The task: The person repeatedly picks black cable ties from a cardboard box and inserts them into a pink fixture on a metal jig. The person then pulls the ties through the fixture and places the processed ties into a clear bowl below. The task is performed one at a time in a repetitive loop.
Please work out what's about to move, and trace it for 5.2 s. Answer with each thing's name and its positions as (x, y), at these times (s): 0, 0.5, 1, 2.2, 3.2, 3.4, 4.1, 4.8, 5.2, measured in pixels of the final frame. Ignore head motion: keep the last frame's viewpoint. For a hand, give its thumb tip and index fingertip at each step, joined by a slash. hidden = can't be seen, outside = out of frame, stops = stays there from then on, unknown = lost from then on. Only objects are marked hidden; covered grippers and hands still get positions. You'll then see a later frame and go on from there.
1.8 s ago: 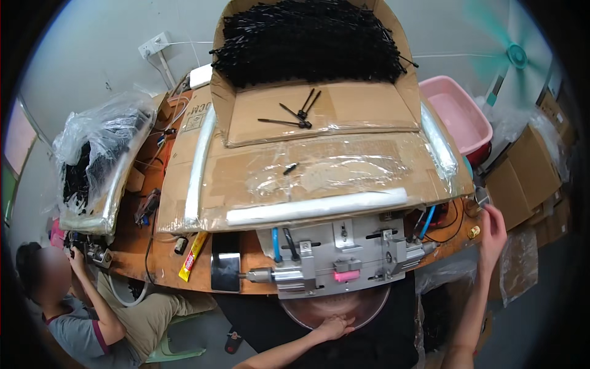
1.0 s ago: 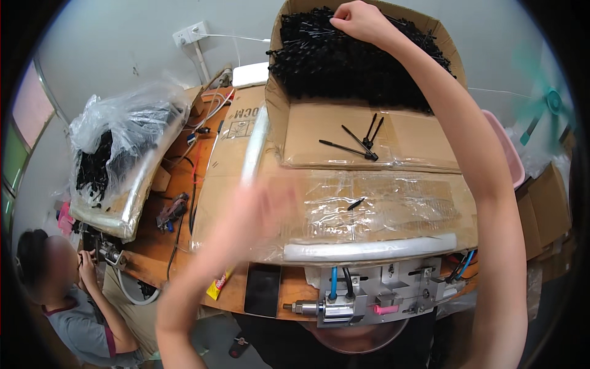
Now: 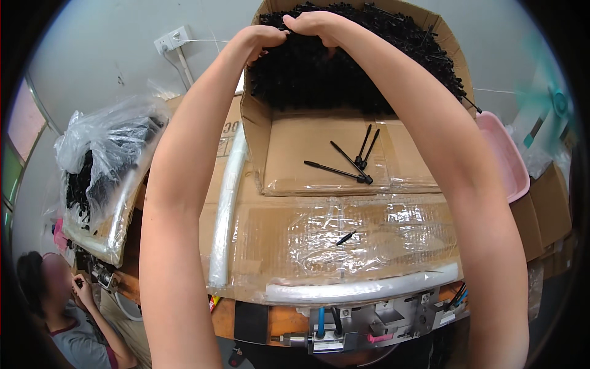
bunch of black plastic ties: (293, 60) (295, 55) (291, 60) (311, 29) (410, 213) (407, 212) (389, 201) (386, 210) (379, 207)
clear pinkish plastic bowl: (360, 358) (360, 358) (360, 358) (360, 358) (360, 358) (360, 358) (360, 358) (346, 345) (348, 347)
left hand: (285, 36)/(274, 44) (287, 22)/(291, 40) (284, 25)/(285, 41) outside (414, 193)/(373, 150) (392, 185)/(357, 145) (382, 227)/(408, 178) (346, 360)/(342, 358) (348, 364)/(340, 361)
right hand: (284, 16)/(303, 18) (275, 14)/(306, 18) (278, 14)/(305, 20) outside (434, 184)/(415, 158) (444, 192)/(428, 157) (411, 197)/(412, 150) (415, 166)/(409, 136) (435, 214)/(424, 194)

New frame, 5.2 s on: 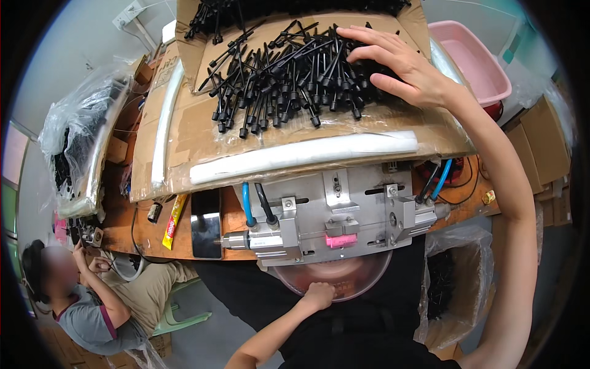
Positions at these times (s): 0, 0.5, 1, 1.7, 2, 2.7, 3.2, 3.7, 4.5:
bunch of black plastic ties: (300, 78) (303, 94) stops
black plastic tie: hidden hidden (253, 80) (346, 225) (341, 225) (335, 270) hidden hidden hidden
black plastic tie: hidden hidden hidden (503, 175) (386, 251) (343, 244) (343, 244) hidden hidden
black plastic tie: hidden hidden hidden hidden hidden hidden (249, 60) (335, 228) (341, 246)
black plastic tie: hidden hidden hidden hidden hidden hidden (332, 27) (484, 91) (350, 233)
left hand: (335, 297)/(328, 294) (271, 76)/(285, 62) (257, 97)/(262, 51) (338, 264)/(345, 231) (338, 268)/(337, 234) (286, 201)/(301, 156) (254, 44)/(257, 36) (326, 278)/(332, 244) (326, 288)/(327, 253)
right hand: (370, 78)/(352, 61) (324, 100)/(319, 82) outside (512, 196)/(503, 154) (380, 258)/(388, 232) (366, 231)/(357, 195) outside (513, 121)/(492, 93) (351, 266)/(351, 238)

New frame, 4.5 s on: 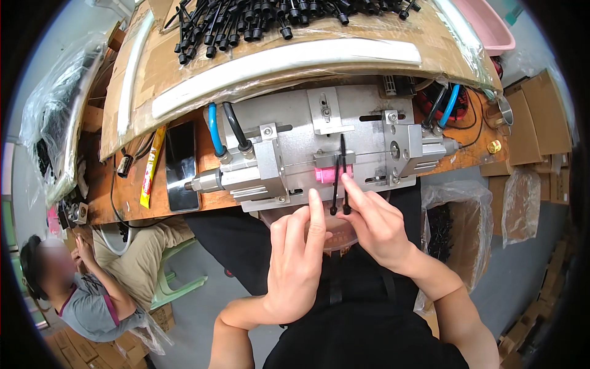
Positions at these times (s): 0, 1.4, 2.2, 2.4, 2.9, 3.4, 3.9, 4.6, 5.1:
black plastic tie: hidden (307, 147) (339, 187) (339, 187) hidden hidden hidden hidden hidden
black plastic tie: hidden hidden (348, 171) (337, 169) (338, 218) hidden hidden hidden hidden
black plastic tie: hidden hidden hidden hidden hidden hidden (231, 49) (339, 153) (334, 199)
black plastic tie: hidden hidden hidden hidden hidden hidden hidden (506, 49) (335, 168)
left hand: (319, 237)/(318, 191) (305, 211)/(307, 159) (325, 234)/(324, 184) (318, 241)/(316, 193) (285, 9)/outside outside (232, 83)/(243, 59) (339, 209)/(342, 166) (286, 41)/(280, 30)

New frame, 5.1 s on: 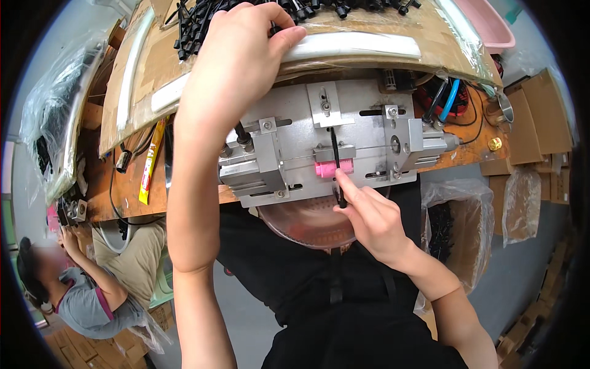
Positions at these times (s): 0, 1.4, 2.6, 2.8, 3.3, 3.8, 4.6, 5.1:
black plastic tie: (336, 161) (329, 217) hidden hidden hidden hidden hidden hidden
black plastic tie: hidden (238, 29) (345, 170) hidden hidden hidden hidden hidden
black plastic tie: hidden outside (360, 164) (342, 165) (336, 173) hidden hidden hidden
black plastic tie: hidden hidden hidden hidden (298, 106) (338, 151) hidden hidden
left hand: (289, 35)/(283, 24) (215, 60)/(218, 47) (265, 65)/(283, 22) (247, 15)/(244, 2) (295, 179)/(301, 130) (328, 210)/(338, 162) (239, 0)/outside (290, 20)/(284, 7)
right hand: (343, 206)/(342, 168) (296, 4)/outside (357, 208)/(359, 170) (342, 208)/(343, 168) (326, 42)/(325, 14) outside outside outside

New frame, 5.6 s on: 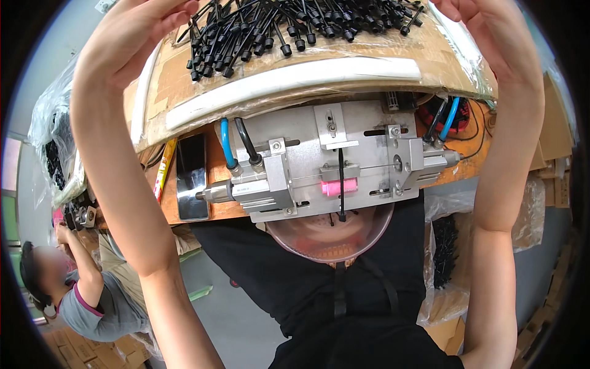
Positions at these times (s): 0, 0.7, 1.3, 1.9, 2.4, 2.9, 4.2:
black plastic tie: (191, 23) (343, 167) (348, 186) hidden hidden hidden hidden
black plastic tie: hidden (475, 46) (363, 183) (342, 192) hidden hidden hidden
black plastic tie: hidden (330, 59) (330, 59) (330, 59) (306, 55) (336, 119) hidden
left hand: outside (339, 227)/(345, 183) (336, 238)/(336, 193) (278, 54)/(304, 33) (283, 78)/(295, 58) (323, 198)/(338, 138) (326, 222)/(332, 176)
right hand: outside (500, 67)/(476, 52) (364, 222)/(366, 187) (378, 108)/(361, 79) unknown

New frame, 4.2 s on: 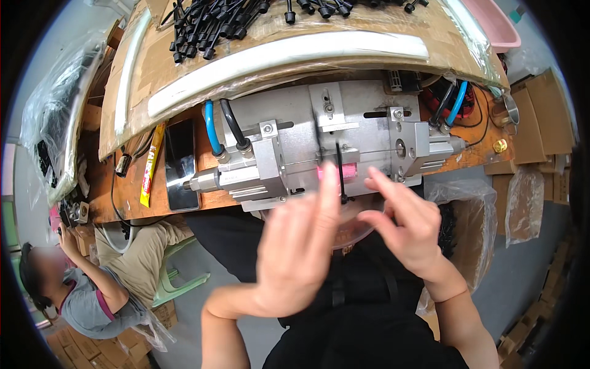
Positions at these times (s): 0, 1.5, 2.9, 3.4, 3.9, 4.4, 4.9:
black plastic tie: hidden (230, 24) (341, 152) (348, 168) hidden hidden hidden
black plastic tie: hidden hidden hidden (371, 171) (340, 166) (341, 172) hidden
black plastic tie: hidden hidden hidden hidden (274, 16) (271, 26) (325, 25)
left hand: (320, 214)/(327, 163) (221, 26)/(224, 13) (340, 207)/(344, 166) (318, 73)/(343, 25) (255, 20)/(264, 10) (249, 25)/(259, 15) (344, 34)/(305, 21)
right hand: (359, 216)/(371, 167) outside unknown

